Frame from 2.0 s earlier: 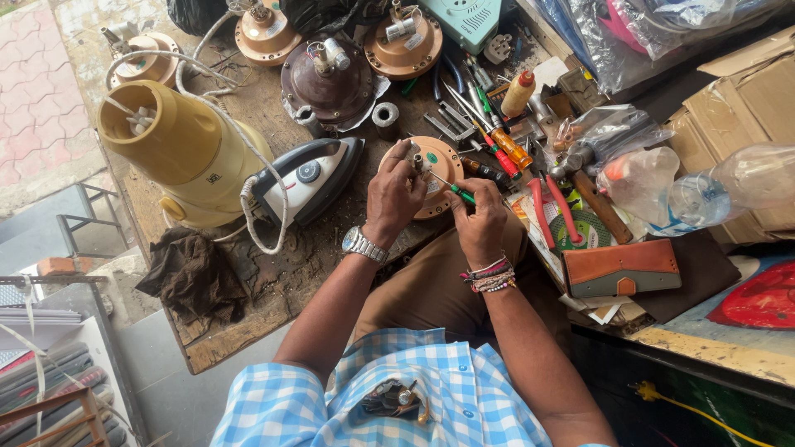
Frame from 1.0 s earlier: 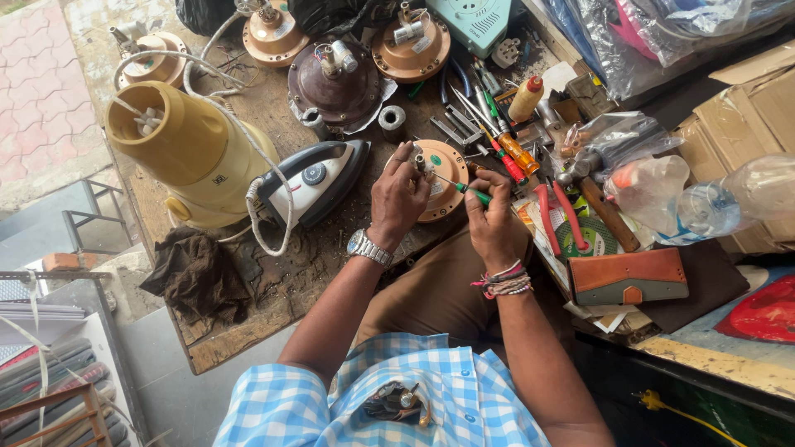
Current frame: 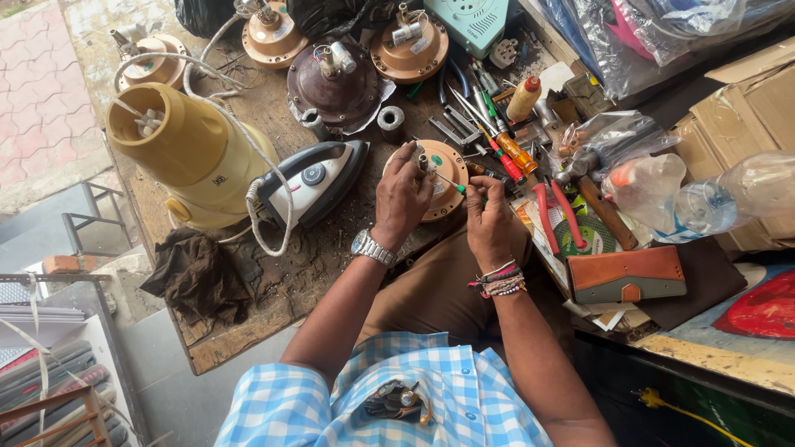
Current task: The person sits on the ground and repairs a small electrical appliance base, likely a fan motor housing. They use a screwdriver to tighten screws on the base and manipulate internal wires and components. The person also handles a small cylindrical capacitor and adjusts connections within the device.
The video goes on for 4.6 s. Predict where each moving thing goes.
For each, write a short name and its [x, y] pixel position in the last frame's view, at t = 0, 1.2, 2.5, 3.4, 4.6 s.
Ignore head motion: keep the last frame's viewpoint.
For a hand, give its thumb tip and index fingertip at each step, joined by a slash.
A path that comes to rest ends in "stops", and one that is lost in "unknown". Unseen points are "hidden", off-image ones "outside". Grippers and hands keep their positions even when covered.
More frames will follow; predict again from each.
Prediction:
green-handled screwdriver: [461, 189] [448, 187] [441, 189] [438, 184] [449, 198]
right hand: [469, 189]/[475, 182] [452, 196]/[456, 178] [445, 199]/[446, 185] [441, 194]/[439, 191] [444, 191]/[450, 182]

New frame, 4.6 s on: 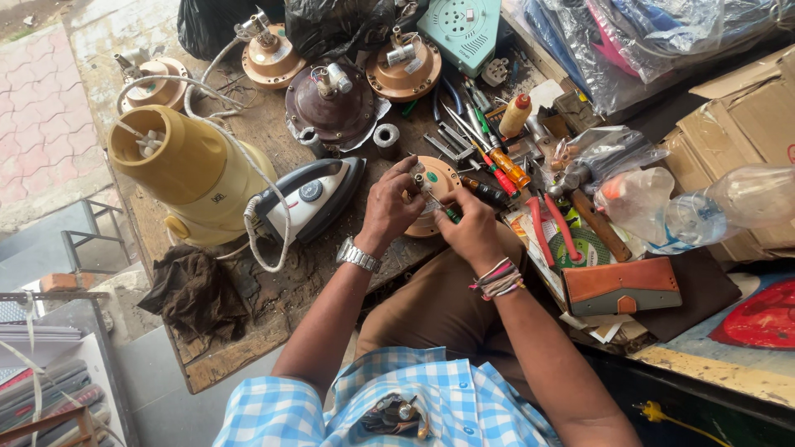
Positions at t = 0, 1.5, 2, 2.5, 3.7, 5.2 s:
green-handled screwdriver: [445, 209] hidden hidden hidden hidden [488, 187]
left hand: [422, 194]/[414, 196] [424, 187]/[438, 175] [434, 160]/[396, 170] [419, 182]/[408, 183] [424, 178]/[429, 175] [401, 222]/[379, 211]
right hand: [440, 202]/[446, 194] [471, 204]/[471, 204] [476, 205]/[476, 205] [477, 203]/[477, 204] [477, 202]/[476, 203] [480, 190]/[489, 173]

